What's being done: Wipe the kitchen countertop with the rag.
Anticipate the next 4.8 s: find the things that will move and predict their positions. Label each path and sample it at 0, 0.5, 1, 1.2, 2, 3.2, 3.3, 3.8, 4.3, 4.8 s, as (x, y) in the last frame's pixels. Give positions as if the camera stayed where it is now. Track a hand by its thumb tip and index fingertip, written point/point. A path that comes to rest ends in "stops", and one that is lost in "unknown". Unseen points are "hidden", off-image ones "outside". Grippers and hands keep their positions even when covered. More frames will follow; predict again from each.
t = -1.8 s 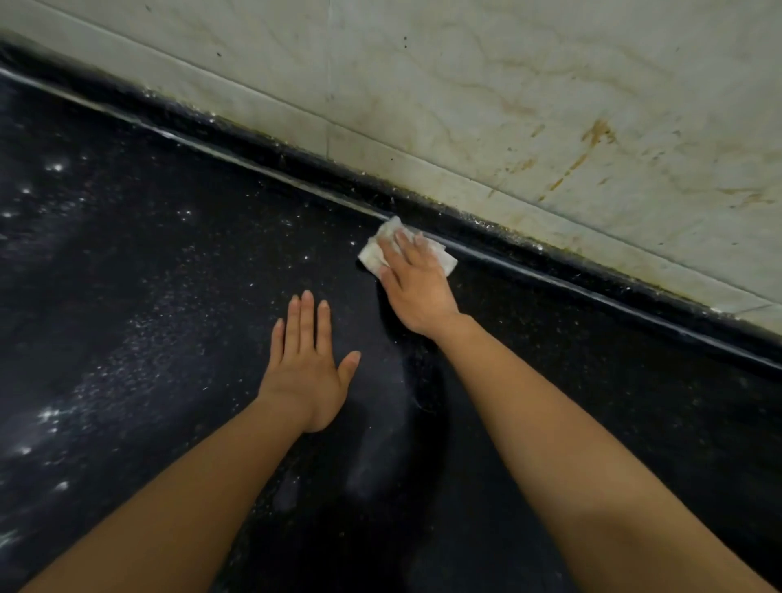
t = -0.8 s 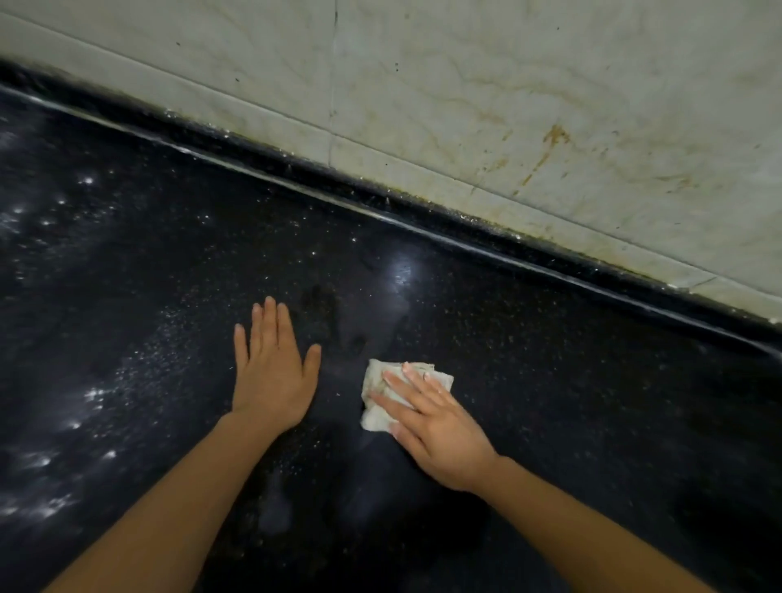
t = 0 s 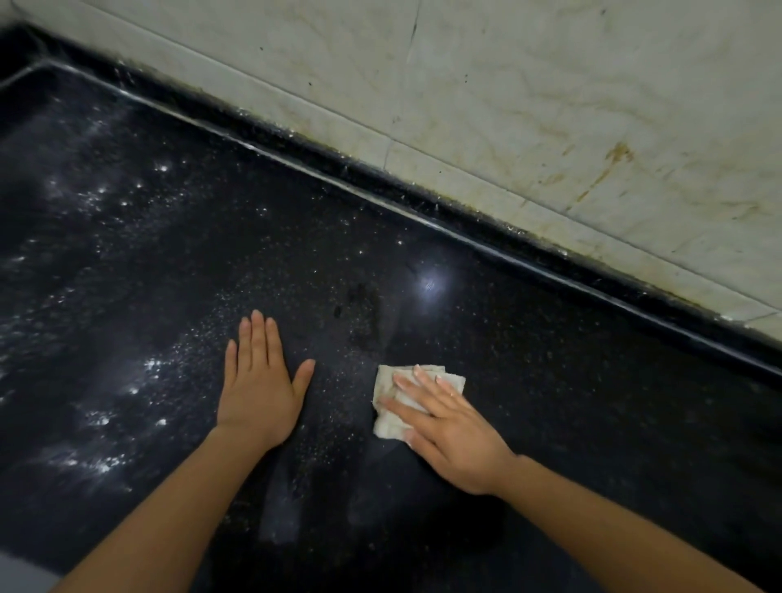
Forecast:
white folded rag: (413, 400) (432, 260) (390, 357) (428, 263) (413, 270) (340, 559) (359, 526) (350, 410) (357, 441) outside
left hand: (308, 354)/(262, 313) (306, 351)/(260, 309) (307, 352)/(259, 310) (307, 351)/(259, 310) (307, 350)/(259, 309) (173, 561)/(69, 545) (172, 561)/(65, 548) (172, 557)/(66, 543) (158, 575)/(67, 545) (167, 559)/(64, 545)
right hand: (407, 431)/(383, 396) (408, 272)/(412, 246) (378, 383)/(361, 350) (405, 272)/(410, 246) (390, 283)/(395, 255) outside/(303, 558) (352, 573)/(326, 517) (328, 440)/(326, 388) (330, 466)/(343, 412) (381, 592)/(420, 544)

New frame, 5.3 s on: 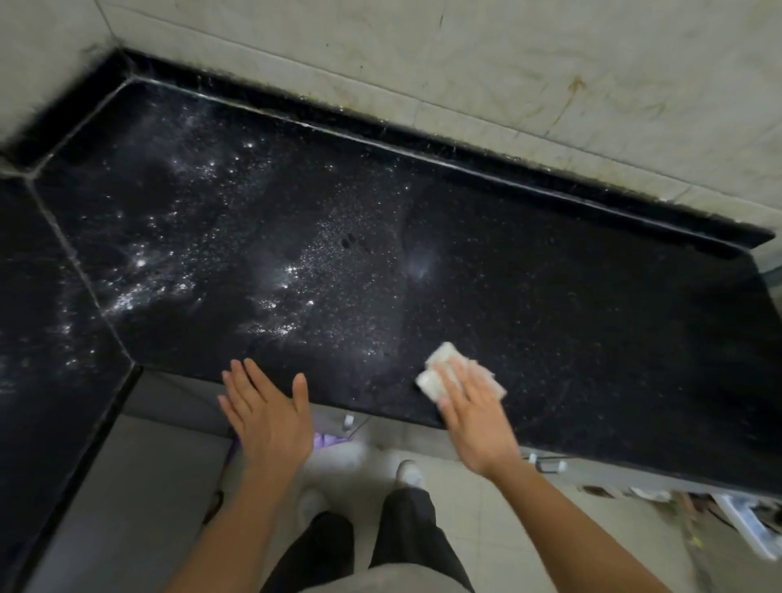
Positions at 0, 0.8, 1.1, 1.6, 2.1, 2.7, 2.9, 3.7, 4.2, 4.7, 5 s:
white folded rag: (458, 378) (436, 388) (512, 350) (351, 374) (367, 341) (424, 247) (411, 254) (366, 261) (388, 263) (304, 357) (355, 350)
left hand: (296, 374)/(241, 363) (276, 374)/(211, 369) (277, 373)/(212, 363) (276, 371)/(212, 365) (274, 363)/(212, 366) (274, 362)/(209, 363) (273, 360)/(210, 358) (272, 357)/(210, 360) (270, 360)/(207, 359) (251, 356)/(210, 357) (265, 357)/(207, 359)
right hand: (441, 393)/(435, 366) (421, 406)/(423, 369) (489, 342)/(506, 324) (342, 400)/(326, 366) (347, 354)/(356, 324) (405, 258)/(409, 235) (390, 263)/(399, 240) (351, 275)/(353, 251) (377, 281)/(372, 259) (299, 399)/(269, 361) (361, 379)/(329, 362)

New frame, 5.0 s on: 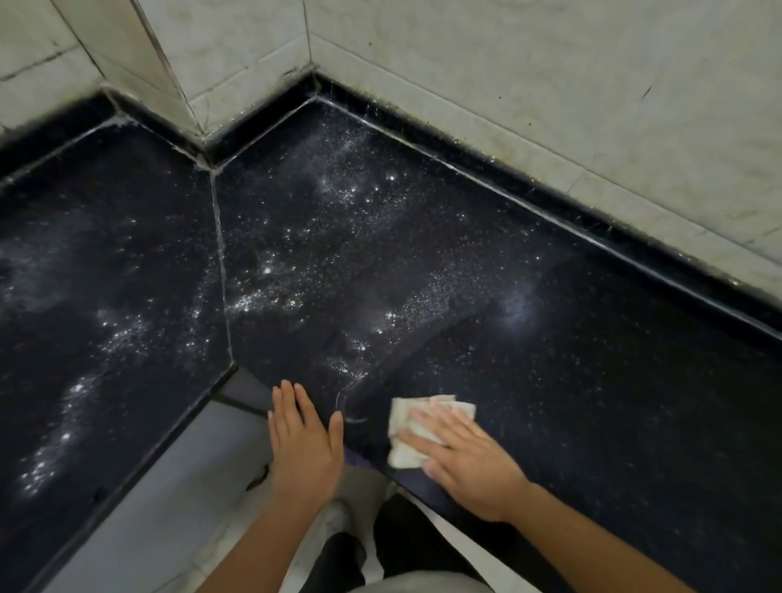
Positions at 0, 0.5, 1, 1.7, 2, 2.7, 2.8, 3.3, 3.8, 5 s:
white folded rag: (428, 429) (472, 315) (565, 284) (534, 282) (572, 265) (589, 269) (579, 261) (542, 258) (530, 230) (450, 216)
left hand: (340, 407)/(291, 384) (363, 354)/(322, 332) (403, 282)/(378, 250) stops
right hand: (425, 464)/(398, 432) (451, 326)/(462, 301) (546, 290)/(553, 269) (521, 291)/(516, 274) (547, 262)/(562, 247) (568, 268)/(583, 253) (556, 254)/(573, 242) (527, 267)/(531, 247) (511, 225)/(524, 213) (440, 230)/(433, 213)

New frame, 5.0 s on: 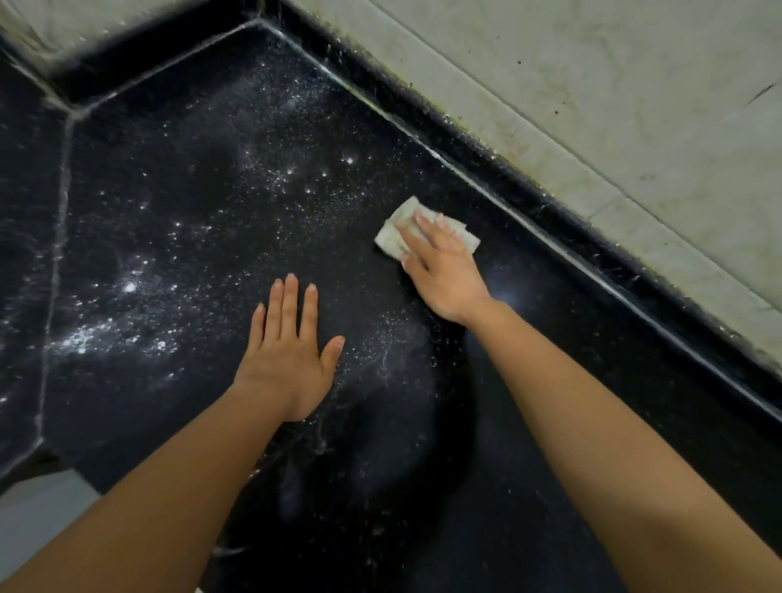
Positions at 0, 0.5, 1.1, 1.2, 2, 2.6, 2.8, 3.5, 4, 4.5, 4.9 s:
white folded rag: (423, 232) (477, 265) (493, 296) (454, 319) (378, 361) (307, 415) (450, 468) outside (113, 463) (346, 363) (324, 349)
left hand: (339, 330)/(307, 281) (340, 331)/(308, 281) (294, 347)/(280, 288) (245, 374)/(239, 306) (54, 446)/(45, 361) (85, 428)/(44, 360) (89, 427)/(52, 359) (89, 431)/(55, 361) (38, 425)/(37, 353) (44, 435)/(42, 354) (125, 255)/(83, 205)
right hand: (405, 252)/(401, 222) (450, 277)/(462, 245) (462, 299)/(481, 270) (424, 327)/(442, 292) (348, 366)/(376, 329) (265, 440)/(311, 382) (416, 463)/(447, 429) outside/(219, 569) (67, 503)/(77, 434) (305, 367)/(340, 331) (299, 381)/(304, 333)

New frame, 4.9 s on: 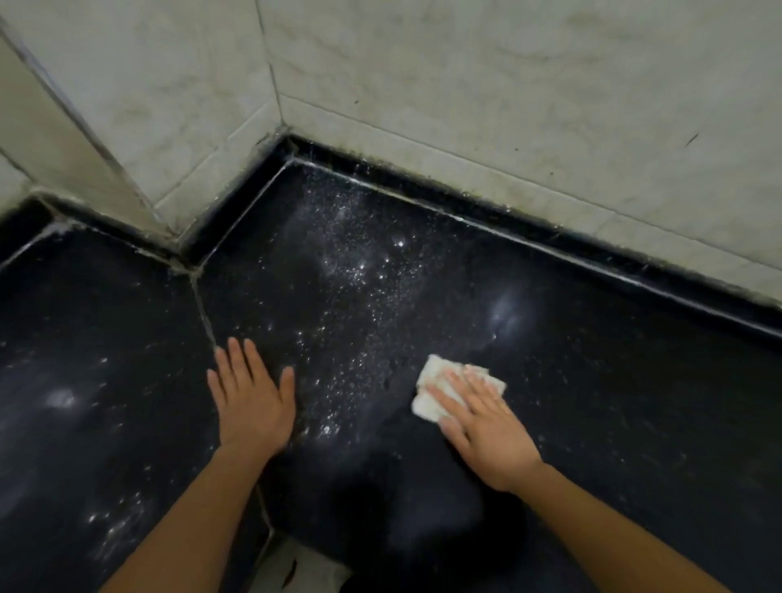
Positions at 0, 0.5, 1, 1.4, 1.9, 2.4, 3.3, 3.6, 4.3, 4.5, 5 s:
white folded rag: (453, 390) (485, 320) (522, 292) (428, 310) (493, 251) (459, 275) (430, 227) (375, 238) (388, 290) (397, 253) (361, 296)
left hand: (286, 366)/(243, 338) (291, 310)/(250, 289) (291, 309)/(251, 287) stops
right hand: (447, 419)/(430, 384) (456, 331)/(469, 305) (504, 299)/(513, 282) (411, 334)/(411, 301) (472, 254)/(481, 236) (448, 292)/(446, 272) (416, 226)/(423, 215) (365, 253)/(359, 235) (382, 313)/(370, 291) (389, 268)/(387, 246) (359, 322)/(340, 293)

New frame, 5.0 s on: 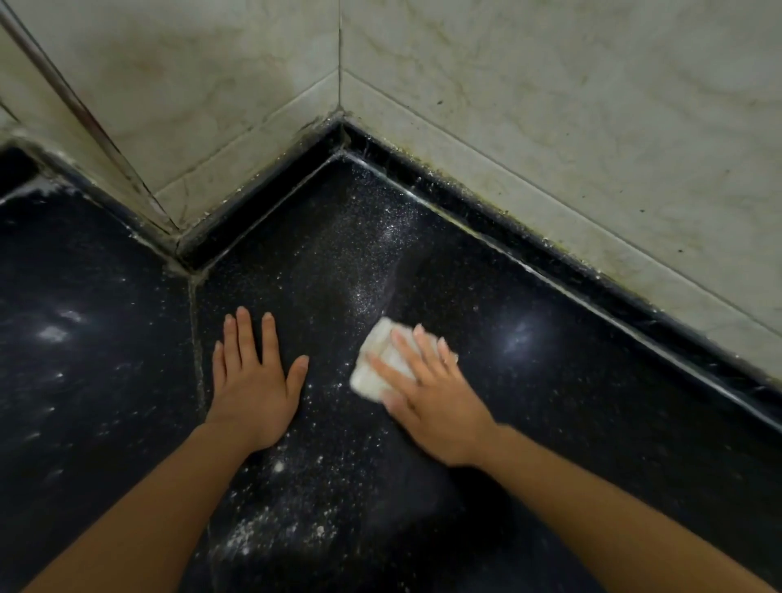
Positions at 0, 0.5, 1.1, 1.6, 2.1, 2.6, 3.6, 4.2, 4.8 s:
white folded rag: (396, 361) (478, 270) (428, 394) (352, 442) (442, 263) (365, 371) (357, 360) (425, 227) (414, 252)
left hand: (302, 351)/(263, 309) (302, 351)/(262, 307) (304, 352)/(264, 310) (306, 354)/(263, 310) (304, 353)/(261, 310) (305, 350)/(259, 309) (299, 348)/(255, 307) (225, 270)/(146, 245) (228, 270)/(148, 245)
right hand: (386, 394)/(369, 350) (467, 287)/(470, 258) (422, 419)/(414, 371) (334, 478)/(326, 427) (421, 271)/(432, 245) (359, 406)/(343, 361) (353, 394)/(331, 356) (402, 228)/(419, 206) (401, 268)/(403, 243)

